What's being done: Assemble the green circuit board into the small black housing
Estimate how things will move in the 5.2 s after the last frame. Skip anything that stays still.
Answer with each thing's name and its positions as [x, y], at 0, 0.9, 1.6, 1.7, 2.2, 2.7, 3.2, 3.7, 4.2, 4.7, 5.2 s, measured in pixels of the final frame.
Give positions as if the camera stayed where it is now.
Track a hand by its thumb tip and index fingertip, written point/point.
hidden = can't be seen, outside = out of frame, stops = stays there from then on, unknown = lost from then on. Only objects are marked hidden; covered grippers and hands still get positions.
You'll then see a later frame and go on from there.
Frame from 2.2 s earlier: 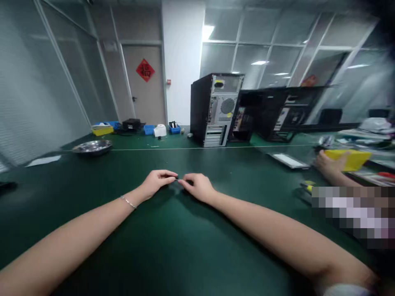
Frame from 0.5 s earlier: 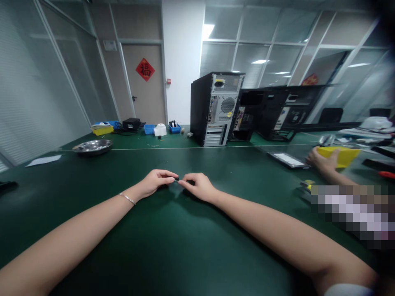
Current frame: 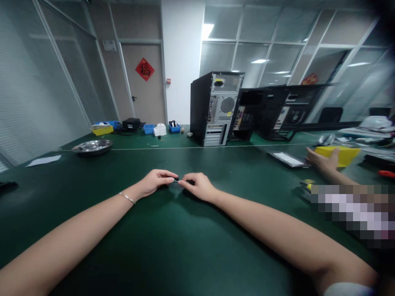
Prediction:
small black housing: [176, 178] [176, 177] [174, 176] [173, 176] [176, 170] [176, 175] [176, 175] [176, 178] [176, 175] [175, 175] [174, 169]
left hand: [175, 181]/[178, 177] [175, 178]/[176, 176] [175, 172]/[173, 170] [175, 173]/[171, 171] [176, 176]/[177, 170] [176, 176]/[177, 173] [176, 177]/[177, 173] [175, 177]/[178, 175] [175, 176]/[177, 173] [175, 174]/[174, 170] [175, 174]/[176, 169]

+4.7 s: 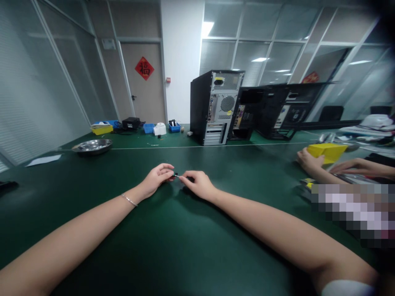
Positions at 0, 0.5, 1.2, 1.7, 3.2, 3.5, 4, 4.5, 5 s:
small black housing: [175, 174] [174, 169] [176, 174] [176, 176] [176, 177] [176, 176] [175, 191] [174, 189] [176, 183]
left hand: [174, 173]/[174, 169] [175, 173]/[176, 168] [175, 175]/[178, 171] [175, 176]/[178, 174] [175, 176]/[178, 175] [175, 173]/[175, 171] [179, 184]/[180, 187] [178, 200]/[176, 187] [175, 187]/[180, 176]
right hand: [180, 177]/[181, 183] [180, 176]/[181, 182] [182, 176]/[181, 180] [181, 178]/[181, 183] [181, 178]/[180, 183] [182, 176]/[181, 181] [182, 176]/[181, 181] [184, 186]/[179, 183] [184, 187]/[181, 185]

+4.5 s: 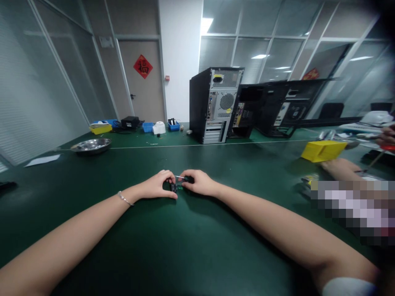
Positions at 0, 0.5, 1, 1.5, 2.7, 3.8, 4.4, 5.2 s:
small black housing: [173, 187] [175, 181] [175, 180] stops
small green circuit board: [180, 187] [180, 187] [180, 187] [175, 189] [181, 185] [179, 178] stops
left hand: [177, 198]/[175, 185] [174, 185]/[179, 175] [175, 185]/[179, 176] [175, 185]/[179, 176] [176, 185]/[174, 174] [180, 180]/[178, 176] [177, 183]/[179, 178] [177, 178]/[180, 177]

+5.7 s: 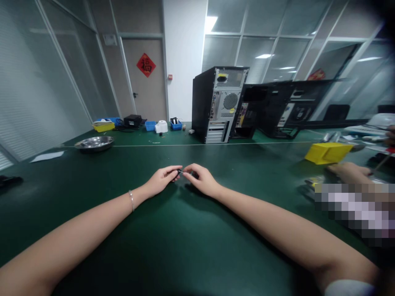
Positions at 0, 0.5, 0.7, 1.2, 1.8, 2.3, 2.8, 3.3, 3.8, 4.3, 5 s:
left hand: [179, 173]/[183, 169] [179, 172]/[182, 171] [179, 172]/[181, 171] [178, 174]/[181, 172] [178, 176]/[181, 174] [177, 171]/[180, 166] [177, 170]/[178, 168] [175, 168]/[175, 166] [177, 175]/[175, 169] [177, 175]/[171, 169] [178, 174]/[178, 171]

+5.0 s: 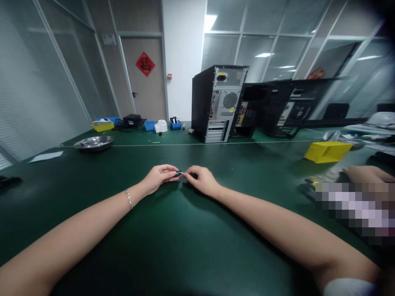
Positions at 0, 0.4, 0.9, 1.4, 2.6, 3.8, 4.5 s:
small black housing: [178, 173] [178, 174] [177, 172] [177, 171] [179, 173] [177, 184] [177, 183]
small green circuit board: [179, 173] [179, 174] [178, 173] [178, 172] hidden hidden [182, 185]
left hand: [178, 173]/[177, 171] [177, 173]/[178, 172] [176, 172]/[177, 170] [176, 170]/[175, 167] [178, 173]/[182, 170] [181, 178]/[183, 181] [180, 192]/[180, 179]

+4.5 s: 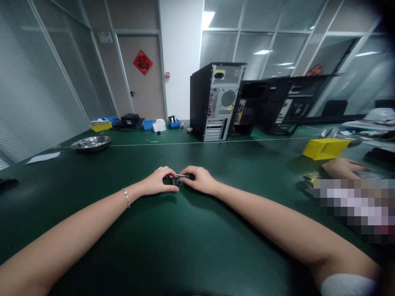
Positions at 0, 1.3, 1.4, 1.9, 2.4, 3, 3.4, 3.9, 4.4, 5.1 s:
small black housing: [175, 182] [175, 179] [175, 179] [175, 179] [178, 175] stops
small green circuit board: [180, 184] hidden hidden hidden [185, 170] [185, 169] [184, 169] [182, 170] [183, 168] [180, 175]
small black-handled screwdriver: [188, 176] [187, 178] [187, 178] [187, 177] [192, 173] [193, 170] [192, 170] [192, 169] [195, 168] [191, 173]
left hand: [179, 191]/[178, 178] [177, 185]/[179, 175] [177, 186]/[180, 175] [178, 187]/[181, 176] [180, 183]/[182, 170] [180, 181]/[181, 169] [180, 181]/[181, 169] [179, 178]/[179, 170] [179, 177]/[180, 172] [180, 177]/[179, 176]
right hand: [182, 179]/[179, 177] [180, 183]/[181, 178] [180, 183]/[181, 179] [180, 182]/[181, 178] [182, 174]/[184, 169] [183, 171]/[183, 171] [183, 172]/[182, 169] [182, 172]/[183, 170] [185, 169]/[184, 167] [180, 176]/[180, 173]

